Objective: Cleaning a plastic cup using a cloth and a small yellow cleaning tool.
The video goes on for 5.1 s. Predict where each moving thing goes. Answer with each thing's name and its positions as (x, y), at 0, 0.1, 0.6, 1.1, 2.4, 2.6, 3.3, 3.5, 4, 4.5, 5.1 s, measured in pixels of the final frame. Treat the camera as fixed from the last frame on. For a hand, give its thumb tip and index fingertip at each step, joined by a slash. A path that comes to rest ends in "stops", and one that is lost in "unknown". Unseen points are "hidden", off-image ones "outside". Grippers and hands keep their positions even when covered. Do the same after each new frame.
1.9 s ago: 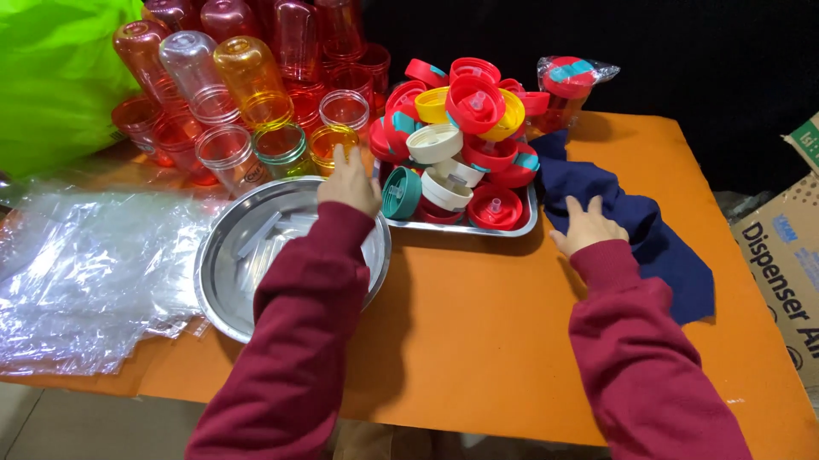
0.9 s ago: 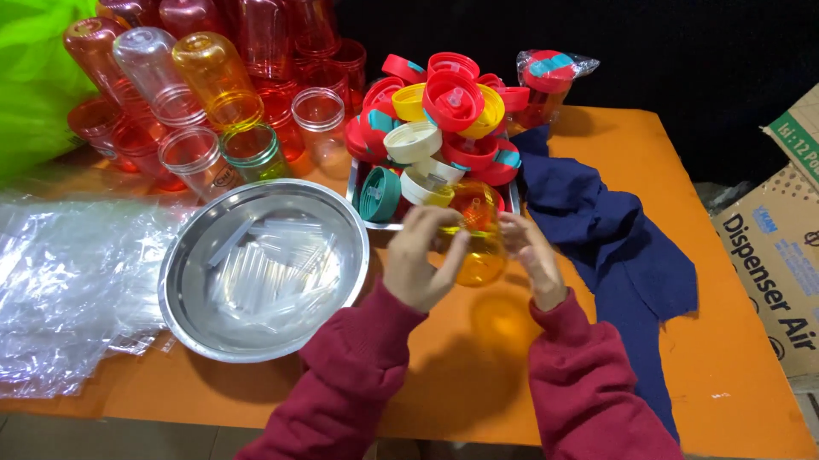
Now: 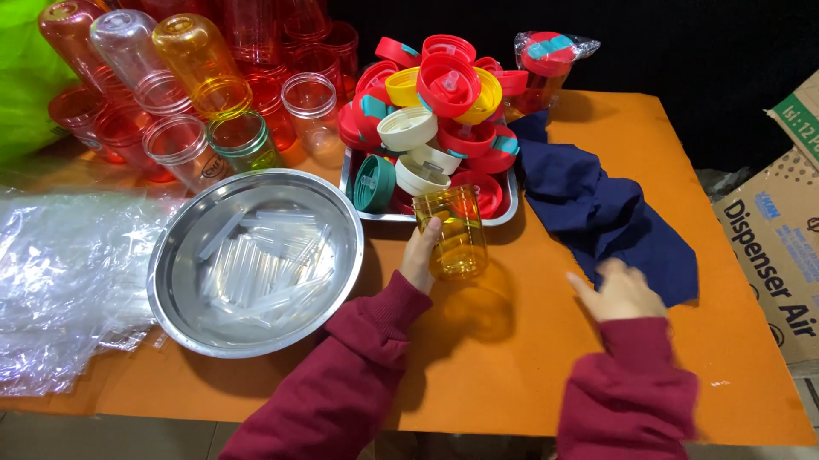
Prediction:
transparent yellow plastic cup: (453, 233) (451, 232) (450, 232) (449, 229) (462, 264) (453, 252) (439, 236) (460, 250) (451, 247) (464, 264) (444, 235)
navy blue cloth: (604, 217) (609, 223) (601, 208) (598, 218) (603, 219) (598, 215) (568, 212) (559, 214) (551, 207) (554, 209) (543, 211)
left hand: (438, 212)/(448, 205) (433, 218)/(449, 204) (436, 213)/(446, 203) (433, 213)/(443, 201) (445, 237)/(475, 240) (432, 233)/(467, 228) (418, 218)/(440, 202) (455, 229)/(458, 225) (458, 236)/(437, 213) (465, 231)/(473, 228) (429, 210)/(439, 210)
right hand: (568, 274)/(601, 274) (582, 301)/(629, 305) (583, 210)/(583, 218) (518, 303)/(553, 298) (552, 207)/(557, 184) (535, 228)/(539, 234) (629, 207)/(633, 208) (601, 213)/(596, 220) (544, 244)/(544, 238) (496, 304)/(475, 239) (462, 287)/(470, 275)

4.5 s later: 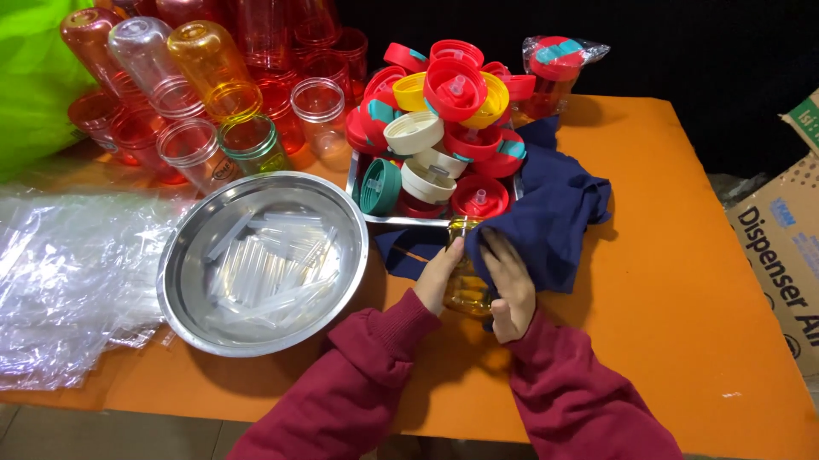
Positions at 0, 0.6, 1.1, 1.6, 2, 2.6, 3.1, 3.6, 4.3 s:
transparent yellow plastic cup: (467, 268) (447, 239) (462, 229) (450, 239) (461, 245) (467, 260) (463, 240) (452, 241) (444, 225)
navy blue cloth: (548, 211) (543, 215) (530, 225) (533, 224) (541, 222) (544, 215) (536, 220) (533, 221) (526, 219)
left hand: (469, 235)/(477, 233) (432, 214)/(443, 214) (442, 231)/(448, 226) (457, 237)/(461, 228) (469, 251)/(466, 236) (435, 250)/(464, 238) (441, 225)/(455, 238) (450, 246)/(461, 221) (436, 230)/(474, 224)
right hand: (498, 309)/(477, 244) (464, 291)/(473, 280) (452, 315)/(447, 282) (474, 286)/(472, 243) (491, 271)/(508, 225) (479, 283)/(496, 245) (469, 283)/(509, 240) (446, 311)/(483, 253) (439, 302)/(458, 258)

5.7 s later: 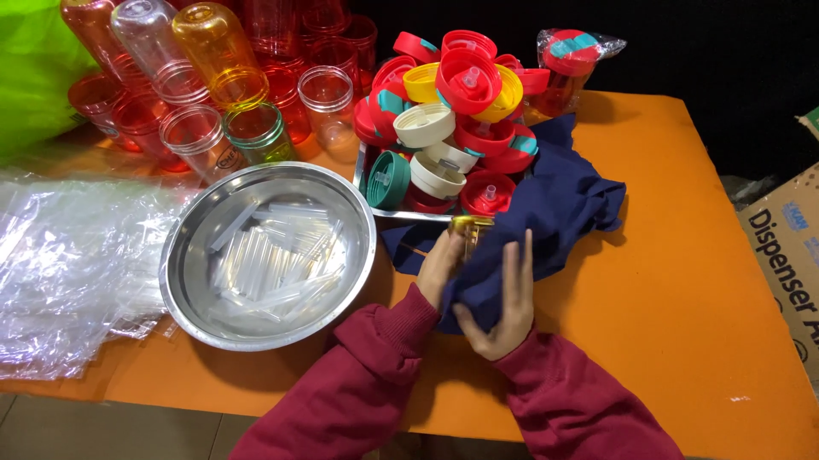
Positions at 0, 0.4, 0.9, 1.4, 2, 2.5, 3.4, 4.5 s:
transparent yellow plastic cup: (466, 236) (481, 252) (488, 244) (466, 256) (456, 244) (479, 271) (469, 261) (466, 228)
navy blue cloth: (544, 217) (552, 211) (555, 210) (552, 208) (548, 212) (556, 205) (560, 206) (550, 216)
left hand: (463, 236)/(468, 228) (499, 274)/(481, 222) (479, 254)/(471, 220) (451, 232)/(470, 210) (461, 232)/(480, 225) (469, 240)/(472, 223) (477, 237)/(475, 223) (461, 233)/(476, 213)
right hand: (457, 301)/(512, 243) (470, 294)/(523, 230) (474, 294)/(527, 239) (551, 238)/(567, 225) (473, 304)/(459, 277) (514, 273)/(524, 228) (458, 315)/(496, 241) (442, 308)/(449, 284)

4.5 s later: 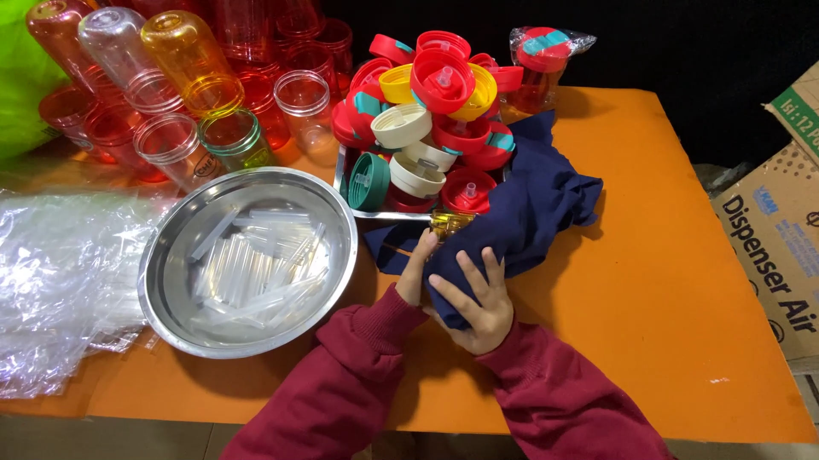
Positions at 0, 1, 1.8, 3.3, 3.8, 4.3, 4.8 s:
transparent yellow plastic cup: (448, 226) (452, 229) (450, 241) (472, 265) (441, 232) (456, 255) (470, 275)
left hand: (443, 231)/(458, 212) (451, 242)/(453, 208) (480, 277)/(451, 222) (482, 283)/(495, 264) (430, 215)/(473, 236) (448, 230)/(484, 270) (445, 222)/(482, 252)
right hand: (427, 306)/(432, 282) (454, 291)/(452, 268) (523, 256)/(491, 233) (509, 322)/(496, 284) (457, 296)/(450, 266) (451, 290)/(440, 263) (464, 296)/(452, 264)

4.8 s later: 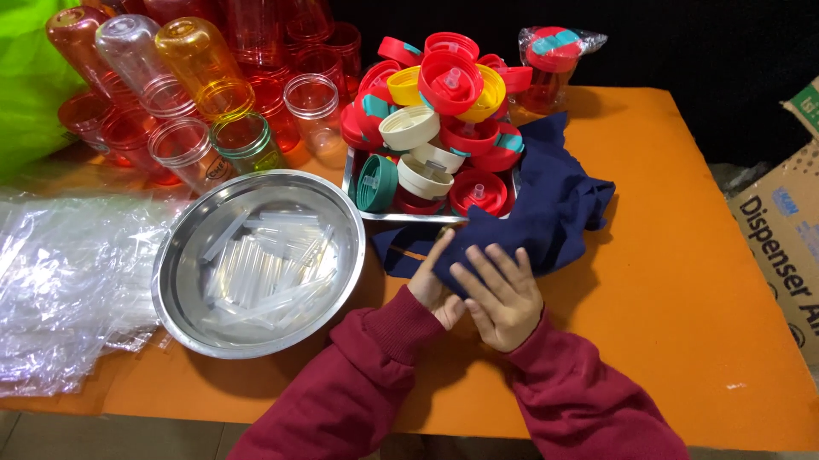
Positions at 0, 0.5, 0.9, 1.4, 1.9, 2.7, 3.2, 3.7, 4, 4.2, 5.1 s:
transparent yellow plastic cup: (475, 277) (488, 296) (481, 305) (468, 256) (423, 227) (470, 268) (464, 281) (471, 281) (458, 256) (448, 250) (459, 289)
navy blue cloth: (537, 215) (545, 208) (547, 210) (546, 209) (537, 223) (637, 218) (546, 232) (546, 233) (563, 213) (555, 218) (553, 236)
left hand: (451, 224)/(488, 254) (477, 249)/(507, 282) (477, 255)/(502, 277) (450, 224)/(449, 211) (379, 201)/(422, 191) (453, 229)/(486, 245) (496, 289)/(483, 245) (489, 307)/(480, 247) (482, 278)/(461, 222) (478, 272)/(452, 218) (475, 279)/(474, 253)
right hand: (469, 299)/(456, 266) (525, 278)/(484, 251) (518, 267)/(495, 234) (499, 270)/(496, 239) (480, 288)/(499, 238) (732, 261)/(750, 275) (536, 270)/(542, 245) (515, 273)/(551, 195) (508, 245)/(506, 223) (516, 257)/(501, 236) (467, 330)/(508, 219)

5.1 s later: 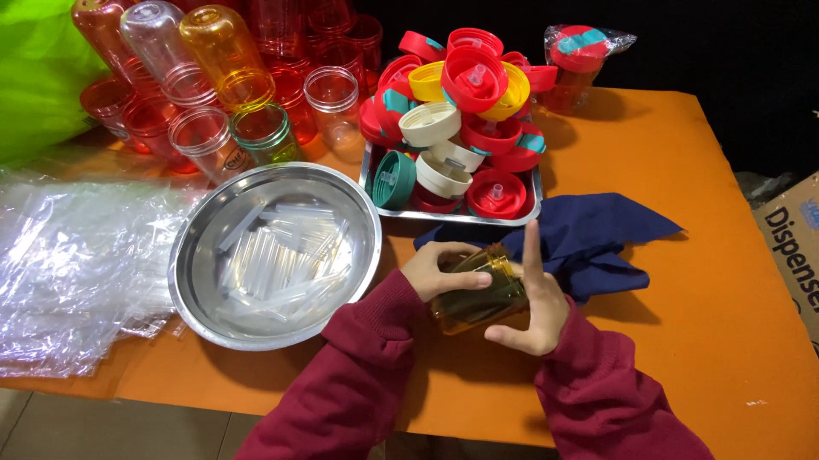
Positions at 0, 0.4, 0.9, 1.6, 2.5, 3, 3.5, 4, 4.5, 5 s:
transparent yellow plastic cup: (477, 293) (489, 298) (518, 267) (523, 249) (520, 257) (523, 253) (523, 255) (524, 259) (526, 248) (529, 253)
navy blue cloth: (578, 243) (577, 245) (593, 239) (606, 234) (607, 234) (610, 233) stops
left hand: (495, 284)/(493, 256) (509, 299)/(503, 268) (518, 294)/(522, 249) (499, 269)/(474, 212) (498, 297)/(493, 220) (495, 270)/(472, 214) (500, 287)/(498, 225) (481, 281)/(504, 247) (504, 302)/(478, 213) (502, 288)/(505, 240)
right hand: (484, 336)/(531, 223) (481, 334)/(492, 222) (517, 272)/(537, 198) (539, 262)/(580, 187) (559, 245)/(573, 190) (532, 262)/(565, 191) (550, 253)/(562, 193) (526, 275)/(562, 197) (523, 268)/(567, 189) (543, 270)/(569, 194)

